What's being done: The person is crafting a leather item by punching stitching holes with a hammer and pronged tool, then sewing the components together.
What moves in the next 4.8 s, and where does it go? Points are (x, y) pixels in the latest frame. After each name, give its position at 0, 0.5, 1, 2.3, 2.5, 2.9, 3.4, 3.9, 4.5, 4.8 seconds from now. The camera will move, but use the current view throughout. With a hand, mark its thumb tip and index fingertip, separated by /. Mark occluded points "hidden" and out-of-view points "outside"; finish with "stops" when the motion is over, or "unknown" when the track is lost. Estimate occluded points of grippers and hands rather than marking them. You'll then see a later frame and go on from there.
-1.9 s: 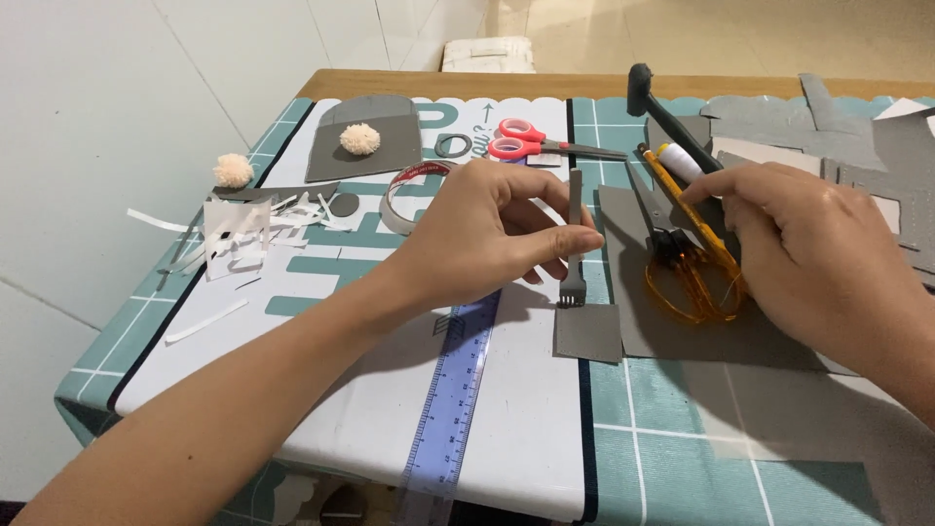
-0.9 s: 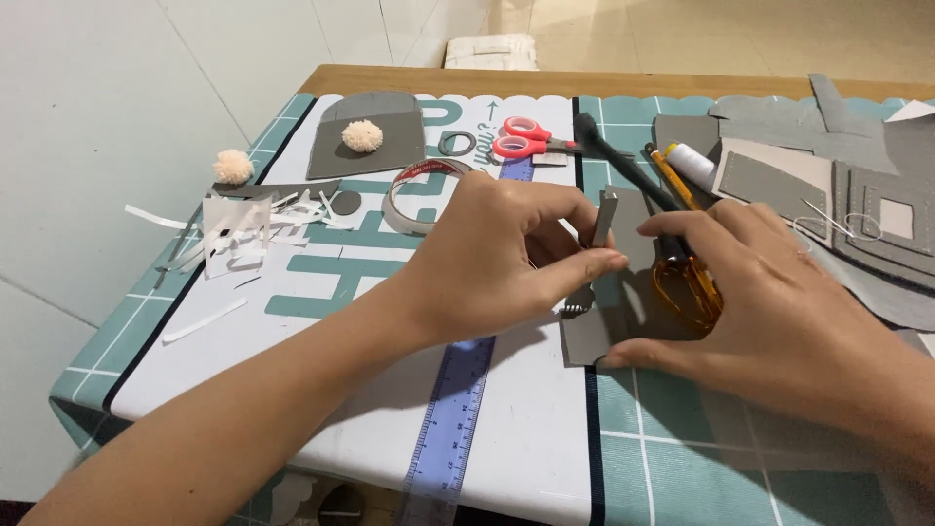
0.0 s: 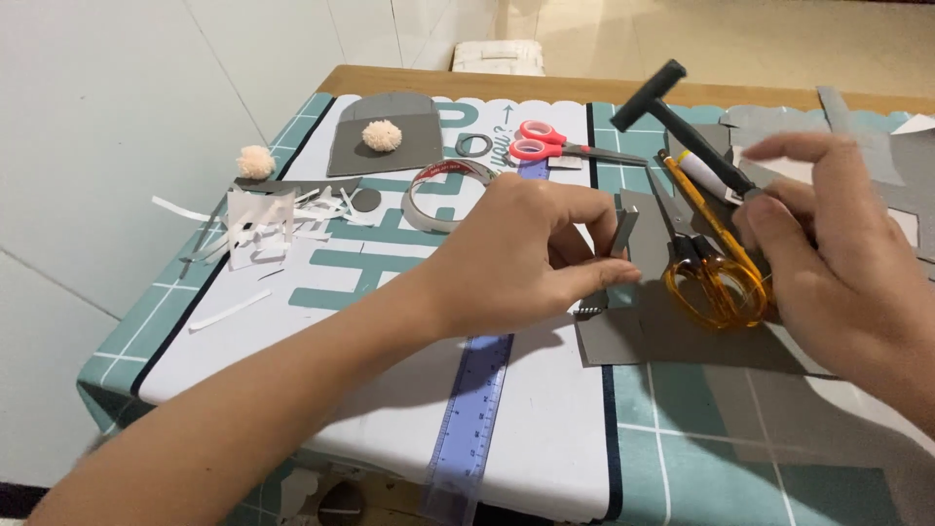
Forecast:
black hammer: (711, 158) (744, 256) (676, 184) (673, 216) (672, 218) (672, 210) (681, 203) stops
metal pronged stitching chisel: (614, 260) (601, 272) (616, 216) (610, 201) (613, 203) (610, 203) (613, 200) (619, 200) stops
small gray leather square: (608, 336) (608, 336) (649, 286) (649, 335) (646, 338) (648, 340) (651, 337) (652, 337) (648, 340) (645, 339)
left hand: (639, 279)/(589, 273) (639, 288)/(608, 272) (646, 236)/(638, 215) (629, 177)/(621, 179) (632, 182)/(623, 183) (634, 183)/(624, 186) (643, 190)/(626, 193) (648, 201)/(628, 200) (659, 221)/(639, 201) (657, 220)/(637, 200)
right hand: (761, 201)/(752, 159) (832, 289)/(803, 279) (671, 268)/(646, 262) (647, 326)/(702, 330) (648, 331)/(700, 337) (649, 332)/(702, 334) (656, 330)/(719, 326) (659, 327)/(708, 321) (658, 334)/(700, 322) (657, 333)/(694, 322)

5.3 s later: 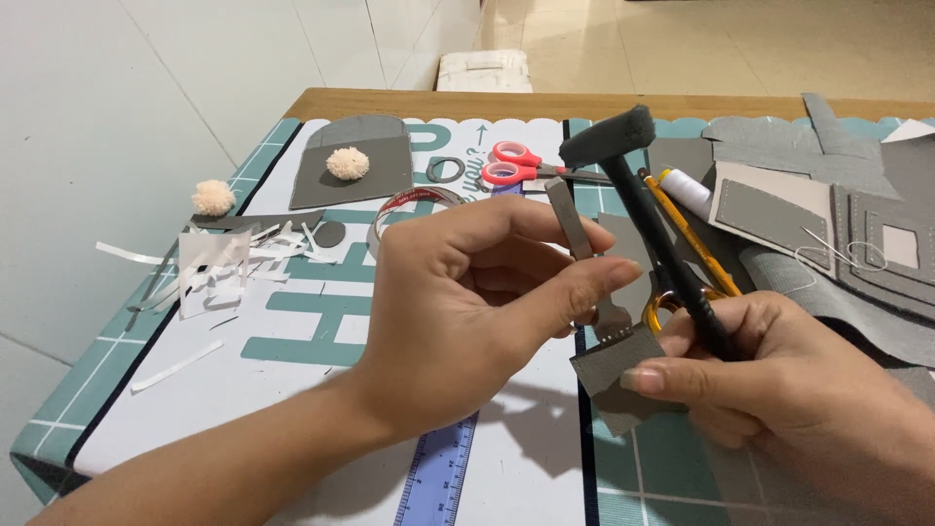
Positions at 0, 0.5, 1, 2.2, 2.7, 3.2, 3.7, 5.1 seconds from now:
black hammer: (656, 238) (671, 266) (647, 294) (643, 298) (644, 299) (644, 300) (646, 301) (667, 341)
metal pronged stitching chisel: (586, 260) (606, 308) (565, 289) (556, 288) (554, 281) (556, 289) (563, 289) (611, 331)
small gray leather square: (624, 378) (597, 403) (579, 405) stops
left hand: (622, 282)/(596, 261) (634, 332)/(619, 315) (597, 296)/(576, 304) (582, 280)/(571, 282) (581, 273)/(573, 270) (581, 281)/(567, 283) (591, 287)/(577, 289) (632, 355)/(595, 342)
right hand: (635, 374)/(673, 359) (651, 348)/(678, 342) (615, 401)/(671, 352) (610, 407)/(690, 349) (611, 403)/(691, 350) (610, 404)/(693, 353) (613, 404)/(696, 357) (620, 402)/(679, 376)

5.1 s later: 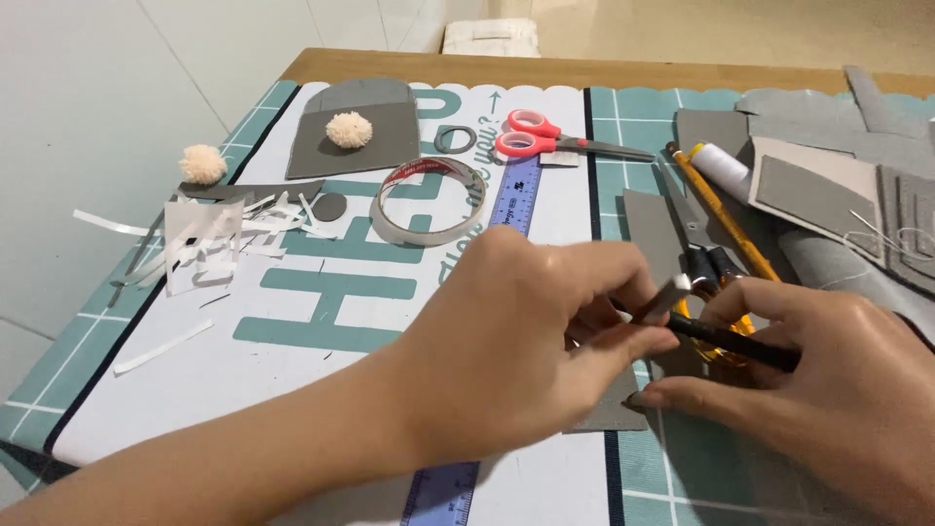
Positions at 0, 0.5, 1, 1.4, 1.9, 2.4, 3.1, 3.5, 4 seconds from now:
black hammer: (692, 327) (819, 252) outside (793, 256) (821, 271) (798, 252) (865, 180) (679, 248) (669, 238)
metal pronged stitching chisel: (647, 319) (639, 296) (631, 300) (628, 312) (634, 313) (633, 321) (634, 328) (635, 326) (605, 271)
left hand: (671, 346)/(629, 330) (668, 321)/(610, 333) (662, 339)/(598, 337) (659, 352)/(619, 343) (662, 359)/(634, 337) (661, 356)/(624, 353) (664, 364)/(633, 361) (673, 359)/(647, 357) (641, 266)/(615, 300)

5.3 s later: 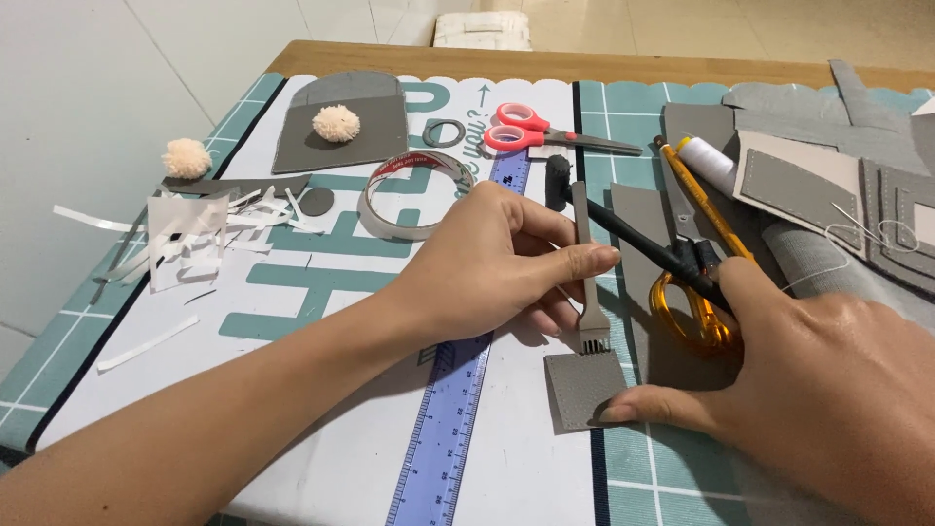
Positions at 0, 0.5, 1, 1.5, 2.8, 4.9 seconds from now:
black hammer: (647, 247) (647, 250) (650, 253) (650, 252) (649, 255) outside
metal pronged stitching chisel: (587, 267) (590, 267) (597, 268) (617, 279) (635, 288) (628, 303)
left hand: (622, 257)/(599, 292) (623, 259)/(607, 290) (629, 273)/(624, 285) (648, 299)/(628, 310) (660, 309)/(590, 327) (651, 332)/(595, 339)
right hand: (607, 417)/(735, 319) (611, 418)/(741, 323) (608, 418)/(746, 331) (614, 418)/(748, 322) (623, 413)/(755, 325) outside

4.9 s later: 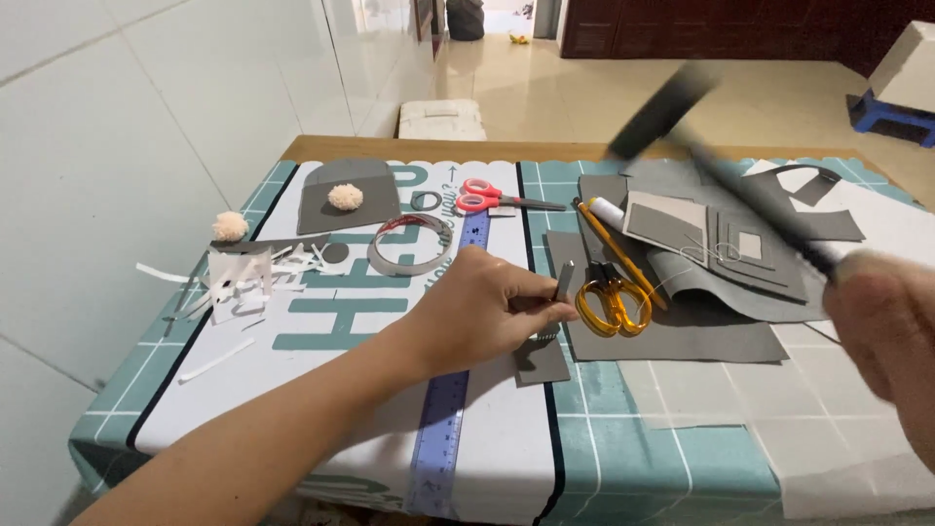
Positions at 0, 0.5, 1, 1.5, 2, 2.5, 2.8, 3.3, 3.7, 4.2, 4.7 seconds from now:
black hammer: (745, 187) (722, 191) (666, 306) (558, 249) (579, 258) stops
metal pronged stitching chisel: (558, 300) (561, 301) (562, 310) (558, 297) (514, 239) (521, 287) stops
left hand: (573, 315)/(542, 325) (573, 321)/(544, 323) (573, 315)/(566, 312) (576, 311)/(567, 312) (535, 238)/(538, 252) (542, 280)/(527, 305) (539, 281)/(526, 306) (538, 285)/(525, 308) stops
right hand: (822, 306)/(853, 375) (825, 349)/(818, 343) (789, 330)/(792, 344) (556, 361)/(632, 315) (556, 370)/(636, 317) (555, 379)/(639, 324) (562, 390)/(644, 329) (565, 392)/(652, 337) (567, 395)/(651, 336) (565, 392)/(645, 329) (565, 392)/(638, 326)

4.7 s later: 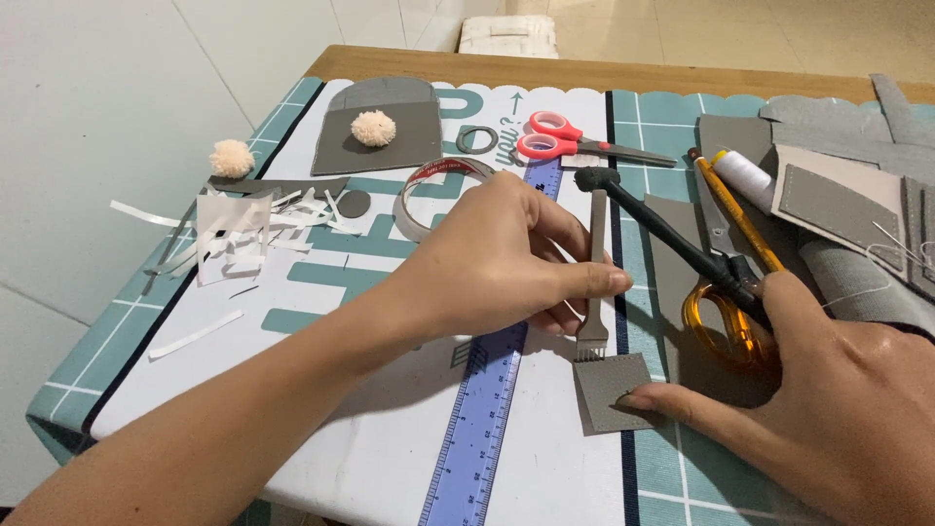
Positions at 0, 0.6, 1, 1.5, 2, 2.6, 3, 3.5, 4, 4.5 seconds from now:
black hammer: (673, 241) (676, 242) (675, 243) (678, 243) (723, 192) outside (773, 289) outside (685, 284) (715, 358)
metal pronged stitching chisel: (596, 275) (608, 280) (624, 293) (633, 304) (626, 293) (610, 275) (609, 271) (606, 271) (629, 243) (618, 198)
small gray leather square: (615, 393) (615, 393) (615, 393) (615, 393) (619, 372) (613, 352) (611, 350) (611, 350) (646, 356) (653, 309)
left hand: (631, 283)/(602, 305) (639, 295)/(604, 316) (648, 318)/(597, 334) (653, 339)/(587, 335) (638, 321)/(588, 315) (638, 298)/(584, 301) (637, 305)/(588, 300) (637, 309)/(584, 301) (668, 270)/(668, 234) (655, 207)/(644, 190)
right hand: (629, 410)/(751, 338) (630, 412)/(762, 352) (631, 403)/(778, 361) (638, 401)/(772, 347) (792, 288)/(840, 342) outside outside outside (679, 280)/(729, 304) (862, 141)/(817, 171)

